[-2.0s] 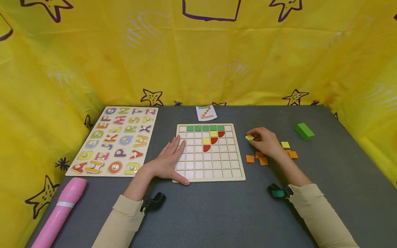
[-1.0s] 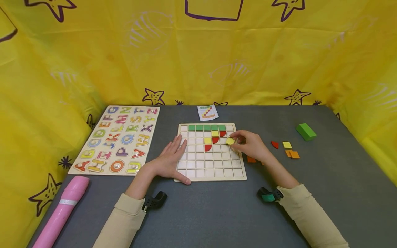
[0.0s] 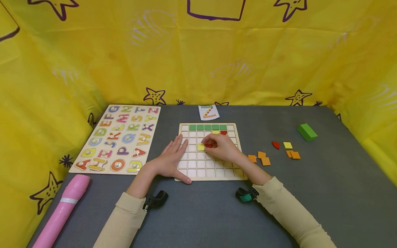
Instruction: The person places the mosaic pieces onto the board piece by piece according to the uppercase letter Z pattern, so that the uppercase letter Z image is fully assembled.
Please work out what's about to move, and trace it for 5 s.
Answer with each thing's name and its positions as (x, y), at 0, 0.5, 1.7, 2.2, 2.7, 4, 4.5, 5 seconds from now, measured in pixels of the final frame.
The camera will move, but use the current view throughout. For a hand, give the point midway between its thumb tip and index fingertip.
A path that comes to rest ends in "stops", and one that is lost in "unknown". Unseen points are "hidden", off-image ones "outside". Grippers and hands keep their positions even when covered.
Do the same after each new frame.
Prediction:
red quarter-circle tile: (276, 145) (276, 145) (276, 143) (264, 143) (258, 140) (202, 155) stops
right hand: (201, 148) (200, 150) (274, 144) (264, 143) (258, 142) (201, 155) (201, 154) (227, 148)

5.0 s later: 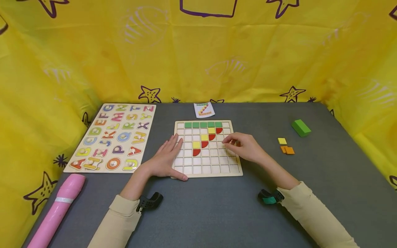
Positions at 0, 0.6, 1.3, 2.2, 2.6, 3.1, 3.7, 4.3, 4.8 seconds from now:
yellow square tile: (282, 141) (282, 141) (265, 140) (214, 145) (198, 150) (188, 153) stops
right hand: (223, 146) (273, 139) (264, 140) (212, 146) (195, 152) (187, 155) (207, 152) (247, 156) (244, 153)

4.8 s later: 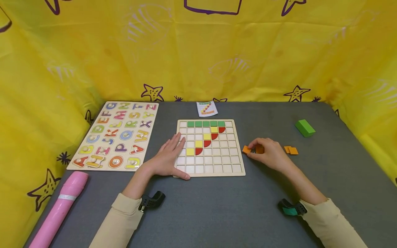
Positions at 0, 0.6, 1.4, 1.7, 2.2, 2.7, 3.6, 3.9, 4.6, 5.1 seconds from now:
orange square tile: (246, 149) (216, 153) (191, 159) stops
orange square tile: (260, 150) (260, 150) (260, 150) (260, 150) (260, 150) (260, 150) (253, 146) (247, 146) (212, 157) (200, 159)
right hand: (247, 153) (216, 158) (191, 162) (191, 162) (205, 159) (249, 151) (252, 147) (246, 147) (211, 160) (198, 162)

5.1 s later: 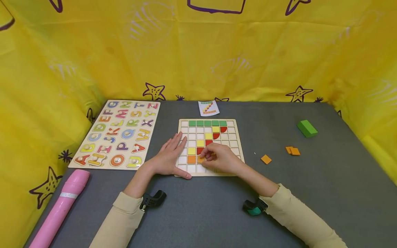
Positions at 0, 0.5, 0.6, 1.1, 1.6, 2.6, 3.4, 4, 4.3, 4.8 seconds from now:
orange square tile: (266, 159) (266, 159) (266, 159) (266, 160) (265, 160) (239, 158) (212, 159) stops
right hand: (199, 162) (203, 159) (206, 159) (241, 160) (263, 162) (238, 159) (212, 162) (210, 159) (220, 157) (255, 155)

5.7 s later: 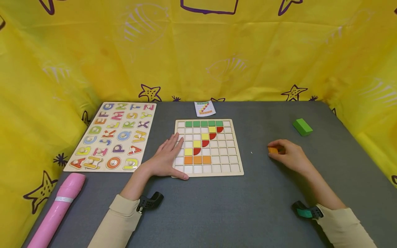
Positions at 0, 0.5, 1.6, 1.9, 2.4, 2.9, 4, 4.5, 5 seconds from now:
orange square tile: (273, 150) (259, 152) (220, 158) (216, 159) stops
orange square tile: (272, 152) (260, 155) (259, 152) (259, 152) (259, 152) hidden (246, 150) (230, 155) (228, 157)
right hand: (268, 151) (258, 154) (219, 160) (215, 160) (219, 157) (249, 150) (245, 151) (229, 157) (227, 158)

